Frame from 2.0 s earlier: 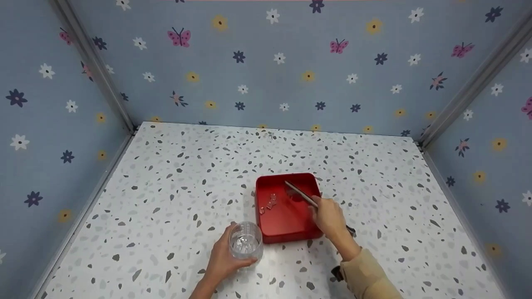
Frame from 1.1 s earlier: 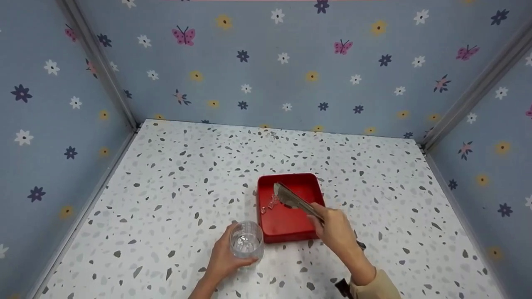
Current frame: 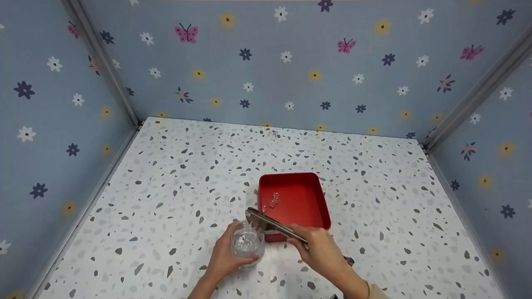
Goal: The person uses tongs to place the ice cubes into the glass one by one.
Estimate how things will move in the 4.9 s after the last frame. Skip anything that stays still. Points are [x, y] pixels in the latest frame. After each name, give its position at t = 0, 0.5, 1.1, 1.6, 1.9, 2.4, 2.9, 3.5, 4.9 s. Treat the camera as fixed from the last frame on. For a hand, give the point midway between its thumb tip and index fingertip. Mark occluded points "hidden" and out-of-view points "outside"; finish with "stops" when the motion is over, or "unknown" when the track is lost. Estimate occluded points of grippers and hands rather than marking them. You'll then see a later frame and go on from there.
metal tongs: [284, 230] [280, 235] [281, 231] [292, 222] [299, 219] [301, 217] [300, 217] [298, 213] [296, 211]
right hand: [281, 230] [276, 235] [278, 229] [290, 221] [297, 216] [301, 216] [299, 215] [295, 213] [293, 212]

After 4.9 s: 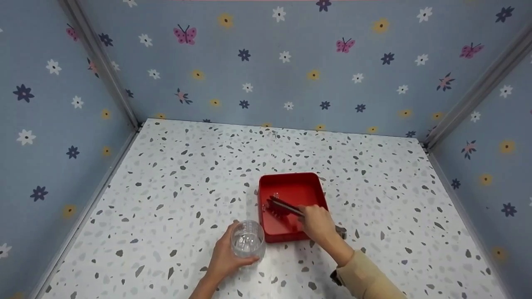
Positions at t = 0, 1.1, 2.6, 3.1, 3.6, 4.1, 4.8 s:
metal tongs: [296, 211] [304, 212] [284, 235] [284, 238] [285, 233] [295, 222] [304, 217]
clear ice cube: [271, 202] [273, 197] [248, 223] hidden hidden hidden hidden
right hand: [293, 212] [301, 212] [282, 235] [281, 238] [284, 233] [294, 222] [303, 215]

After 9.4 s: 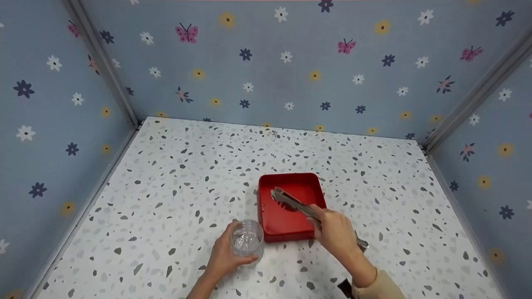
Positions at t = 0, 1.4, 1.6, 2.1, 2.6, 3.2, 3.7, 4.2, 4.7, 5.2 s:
metal tongs: [307, 211] [284, 237] [283, 237] [284, 236] [291, 226] [299, 214] [301, 208] [297, 206] stops
clear ice cube: [274, 194] [248, 224] [247, 225] hidden hidden hidden hidden hidden hidden hidden
right hand: [303, 212] [282, 238] [281, 239] [282, 237] [291, 227] [299, 214] [300, 207] [295, 206] [291, 203] [291, 203]

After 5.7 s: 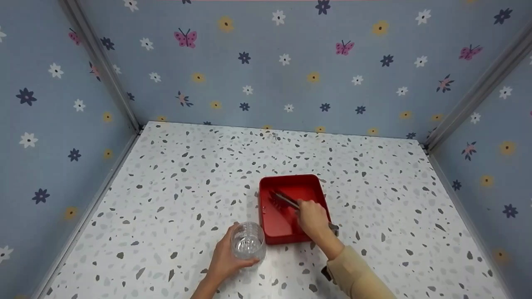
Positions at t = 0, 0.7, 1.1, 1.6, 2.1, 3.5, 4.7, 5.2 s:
metal tongs: [296, 205] [298, 205] [301, 206] [306, 207] [306, 212] [286, 237] [288, 230] [298, 220]
clear ice cube: [277, 195] [277, 194] [278, 194] [280, 192] [274, 194] [250, 225] hidden hidden
right hand: [292, 205] [294, 206] [297, 208] [301, 208] [299, 212] [282, 238] [287, 229] [294, 220]

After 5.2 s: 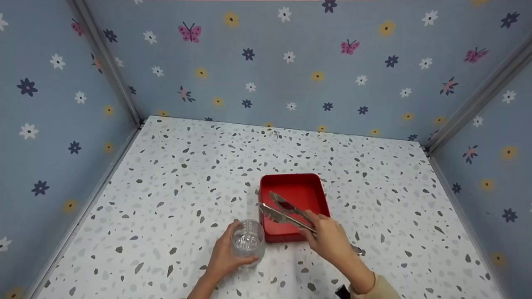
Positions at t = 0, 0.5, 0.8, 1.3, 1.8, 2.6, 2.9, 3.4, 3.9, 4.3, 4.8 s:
metal tongs: [298, 219] [302, 214] [300, 214] [296, 213] [294, 211] [293, 208] [294, 206] [295, 201] [295, 200] [296, 202] [301, 206]
right hand: [295, 219] [300, 212] [298, 212] [292, 213] [291, 211] [289, 208] [290, 205] [290, 199] [290, 198] [291, 201] [298, 205]

